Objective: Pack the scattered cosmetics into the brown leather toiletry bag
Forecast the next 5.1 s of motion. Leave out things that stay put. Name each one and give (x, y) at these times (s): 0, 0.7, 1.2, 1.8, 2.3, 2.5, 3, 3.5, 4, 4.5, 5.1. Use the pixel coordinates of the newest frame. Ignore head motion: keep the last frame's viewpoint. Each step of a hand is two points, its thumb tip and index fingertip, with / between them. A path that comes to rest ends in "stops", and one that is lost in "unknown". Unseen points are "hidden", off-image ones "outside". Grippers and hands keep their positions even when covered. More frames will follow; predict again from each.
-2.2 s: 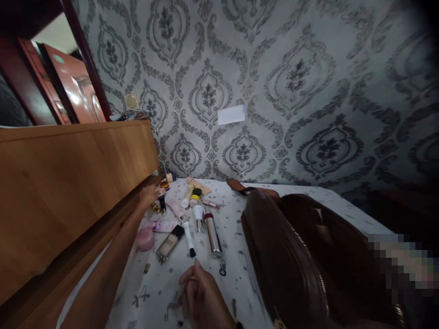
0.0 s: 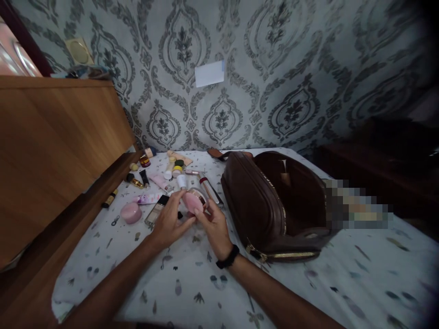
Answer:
round pink powder jar: (195, 201) (167, 190) (166, 190) (174, 195) (187, 203) (195, 216) (201, 216) (292, 171) (277, 193) (268, 206) (276, 202)
silver bottle with red band: (210, 190) (210, 190) (198, 193) (193, 199) (204, 206) stops
left hand: (193, 215)/(186, 190) (167, 189)/(165, 182) (170, 196)/(163, 179) (181, 208)/(171, 184) (193, 216)/(185, 189) (202, 233)/(198, 199) (209, 231)/(197, 195) (319, 194)/(303, 152) (278, 215)/(285, 201) (267, 199)/(261, 199) (260, 214)/(260, 220)
right hand: (194, 207)/(196, 202) (208, 214)/(202, 197) (203, 213)/(197, 206) (199, 216)/(191, 202) (200, 208)/(196, 201) (196, 209)/(195, 200) (215, 208)/(205, 212) (215, 262)/(211, 274) (214, 279)/(217, 290) (209, 295)/(206, 290) (207, 298)/(204, 293)

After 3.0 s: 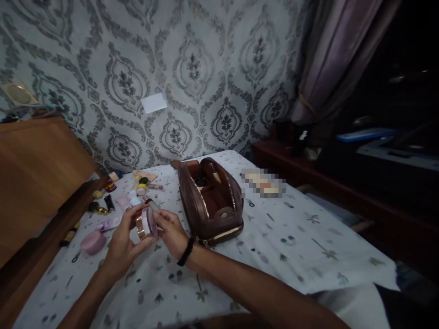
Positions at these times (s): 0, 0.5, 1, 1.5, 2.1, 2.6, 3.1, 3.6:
round pink powder jar: (146, 223) (188, 175) (199, 191) (207, 201) (213, 197) (215, 194) stops
left hand: (153, 233)/(143, 206) (203, 186)/(195, 162) (209, 206)/(213, 195) (205, 196)/(204, 197) (201, 209)/(205, 214) unknown
right hand: (153, 213)/(152, 219) (159, 256)/(160, 268) (161, 271)/(165, 279) (158, 286)/(159, 285) (159, 290)/(158, 288) (160, 291)/(160, 293) stops

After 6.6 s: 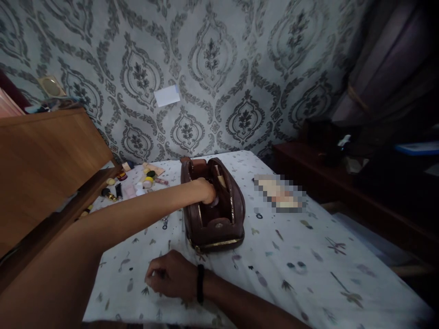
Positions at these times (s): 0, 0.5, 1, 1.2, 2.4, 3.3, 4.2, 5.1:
silver bottle with red band: (163, 210) (163, 210) (163, 210) (163, 210) (128, 207) (125, 212) (122, 213) (118, 209)
right hand: (148, 284)/(146, 288) (146, 287)/(147, 288) (147, 286)/(147, 287) (147, 286)/(146, 288) (154, 228)/(151, 213) (154, 222)/(150, 219) (153, 218)/(153, 218) (152, 220)/(150, 220)

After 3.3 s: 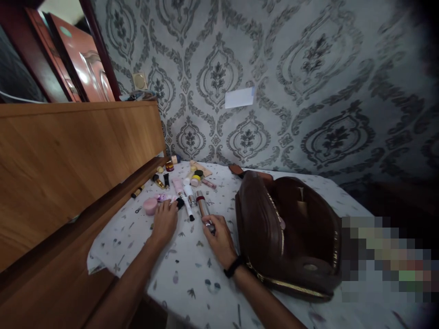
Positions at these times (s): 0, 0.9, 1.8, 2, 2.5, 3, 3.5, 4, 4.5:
left hand: (174, 211)/(177, 203) (188, 218)/(190, 217) (162, 196)/(158, 196) (164, 189)/(163, 189) (154, 185)/(151, 185) unknown

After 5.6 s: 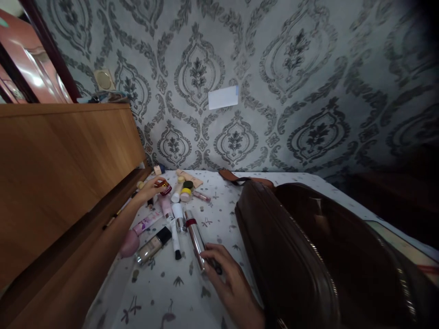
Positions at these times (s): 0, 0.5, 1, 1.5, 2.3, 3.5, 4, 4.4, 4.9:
red and gold jar: (163, 186) (193, 218) (214, 254) (215, 258) (216, 260) (215, 261) stops
silver bottle with red band: (195, 239) (196, 250) (196, 250) (196, 250) (196, 250) hidden hidden hidden hidden
left hand: (167, 187)/(166, 181) (195, 217)/(197, 203) (210, 245)/(213, 230) (209, 246)/(212, 240) (210, 247)/(213, 239) (213, 251)/(216, 238) (211, 251)/(215, 238) (209, 250)/(213, 238) (211, 255)/(214, 238)
right hand: (206, 263)/(199, 259) (209, 259)/(210, 239) (206, 261)/(210, 241) (205, 266)/(208, 248) (206, 267)/(210, 248) (205, 267)/(214, 244) stops

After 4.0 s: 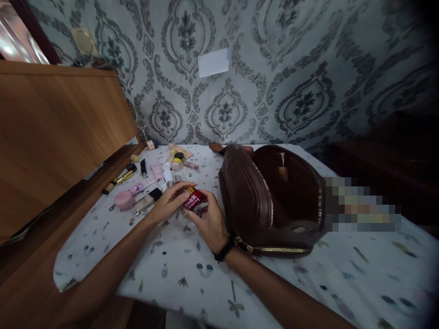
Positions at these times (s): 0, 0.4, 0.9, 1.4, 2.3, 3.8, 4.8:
red and gold jar: (193, 199) (192, 199) (193, 198) (193, 196) (200, 193) hidden hidden
left hand: (191, 192)/(196, 187) (190, 191)/(195, 187) (190, 192)/(195, 186) (190, 194)/(196, 183) (208, 191)/(205, 178) (270, 204)/(266, 202) (276, 216)/(267, 208)
right hand: (187, 207)/(195, 192) (187, 208)/(195, 192) (186, 208)/(195, 190) (187, 207)/(195, 191) (188, 206)/(194, 196) (194, 206)/(194, 205) (194, 206)/(192, 203)

